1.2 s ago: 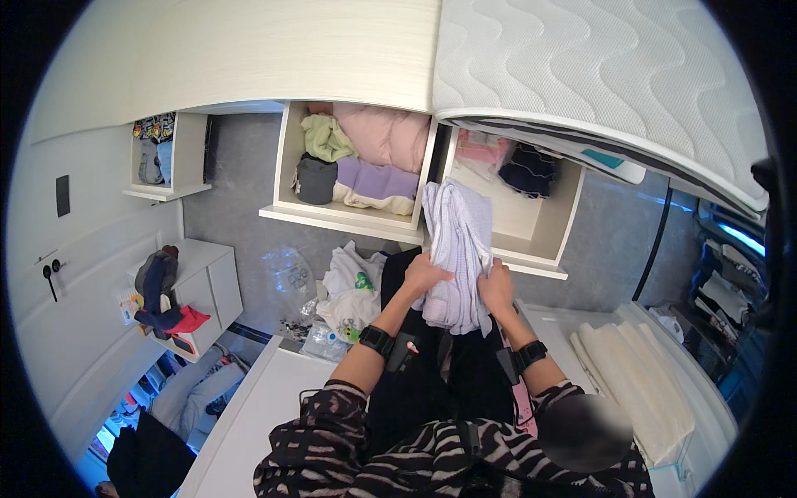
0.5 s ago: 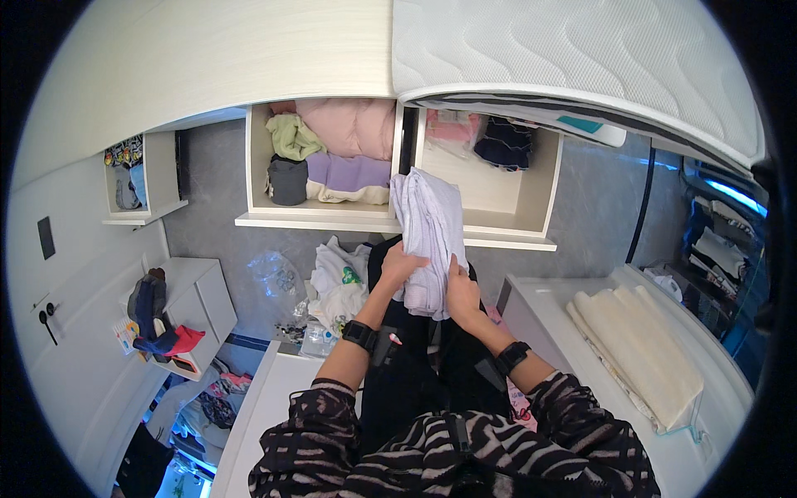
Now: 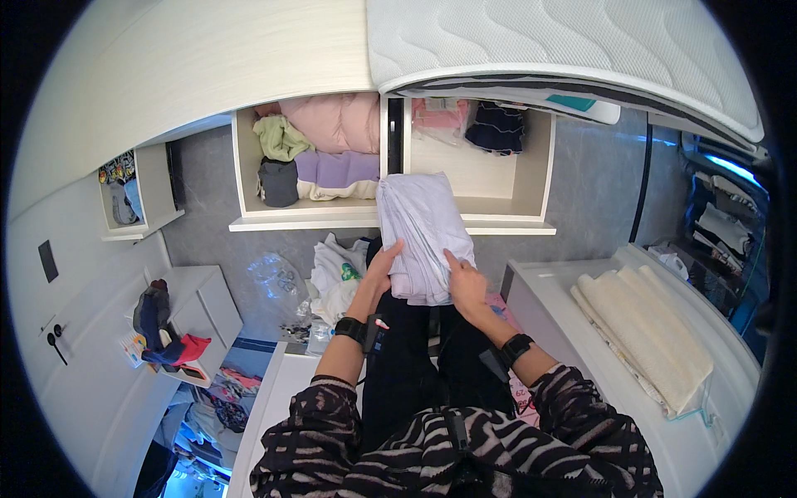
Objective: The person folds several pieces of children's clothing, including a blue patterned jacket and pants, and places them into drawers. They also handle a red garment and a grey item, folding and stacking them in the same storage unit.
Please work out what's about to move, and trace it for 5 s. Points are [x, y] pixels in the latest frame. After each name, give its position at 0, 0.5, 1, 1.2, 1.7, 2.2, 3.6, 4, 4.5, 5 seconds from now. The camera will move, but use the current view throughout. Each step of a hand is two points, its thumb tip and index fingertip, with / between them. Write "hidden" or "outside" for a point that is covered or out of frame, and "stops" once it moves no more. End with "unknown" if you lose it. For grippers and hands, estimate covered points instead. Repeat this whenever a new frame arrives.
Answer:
folded lavender cloth: [425, 237] [432, 241] [434, 244] [432, 245] [451, 234] [470, 183] [468, 148] [477, 132] [460, 109] [460, 114]
pink garment in clear plastic bag: [440, 120] [440, 120] [440, 120] [440, 120] [440, 120] [440, 120] [534, 163] [548, 171] [542, 173] [499, 179]
left hand: [406, 243]/[408, 239] [427, 253]/[409, 248] [420, 260]/[413, 265] [419, 263]/[413, 263] [445, 247]/[431, 244] [466, 195]/[452, 206] [466, 156]/[448, 146] [473, 140]/[471, 140] [465, 113]/[469, 126] [497, 172]/[494, 174]
right hand: [456, 274]/[447, 251] [425, 280]/[427, 259] [421, 285]/[428, 262] [438, 275]/[448, 260] [475, 254]/[473, 248] [497, 191]/[497, 192] [568, 171]/[561, 171] [576, 187]/[561, 187] [572, 189]/[555, 188] [525, 187]/[518, 187]

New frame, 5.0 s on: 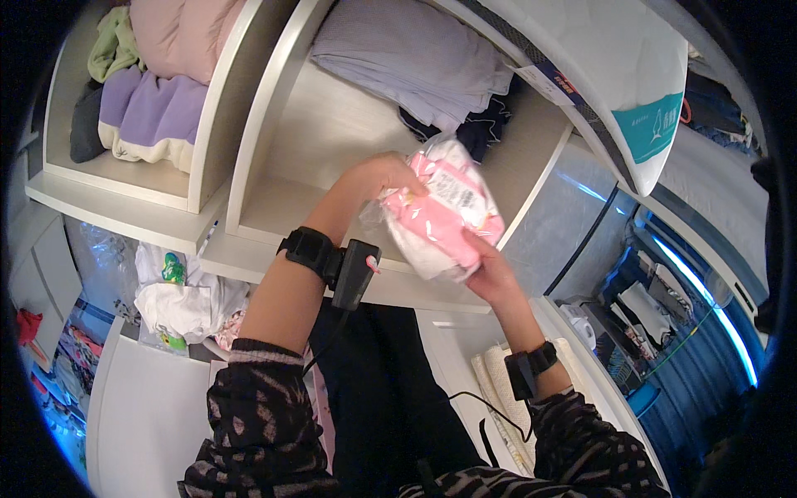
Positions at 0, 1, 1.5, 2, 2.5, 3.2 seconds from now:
pink garment in clear plastic bag: [436, 209] [336, 133] [355, 144] stops
navy ruffled skirt with white trim: [481, 126] [463, 139] [449, 204] [413, 183] [583, 260] [489, 280]
left hand: [432, 188]/[423, 184] [362, 170]/[347, 152] [453, 202]/[429, 139] [427, 225]/[413, 174] [371, 206]/[428, 234] [429, 222]/[453, 217]
right hand: [470, 229]/[456, 222] [493, 133]/[493, 108] [465, 229]/[474, 209] [429, 247]/[474, 158] [474, 296]/[512, 258] [476, 272]/[482, 229]

